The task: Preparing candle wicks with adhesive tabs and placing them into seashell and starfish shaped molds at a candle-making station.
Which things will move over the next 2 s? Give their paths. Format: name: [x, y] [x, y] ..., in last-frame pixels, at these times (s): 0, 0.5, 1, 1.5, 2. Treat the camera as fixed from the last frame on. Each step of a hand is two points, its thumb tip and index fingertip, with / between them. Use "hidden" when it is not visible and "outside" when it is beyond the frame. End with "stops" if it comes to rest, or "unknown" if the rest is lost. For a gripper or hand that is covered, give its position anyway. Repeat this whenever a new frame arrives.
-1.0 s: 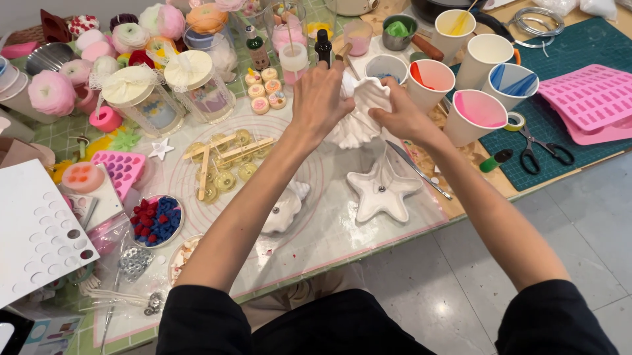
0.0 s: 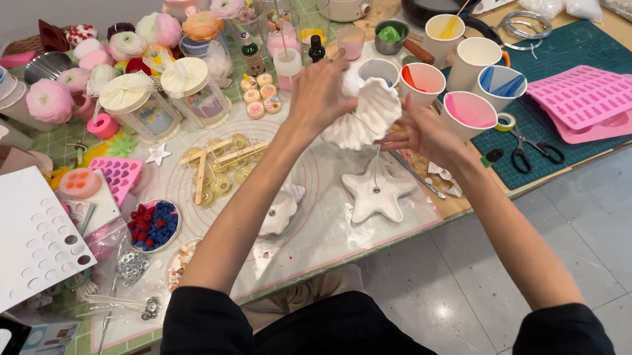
white seashell-shaped dish with wick: [365, 112] [373, 96] [362, 95] stops
left hand: [352, 98]/[346, 66] [345, 135]/[348, 112] [349, 151]/[358, 124] [336, 154]/[335, 138] [334, 141]/[346, 112]
right hand: [408, 96]/[389, 105] [396, 102]/[384, 102] [385, 103]/[373, 99] [388, 101]/[377, 95] [386, 106]/[375, 102]

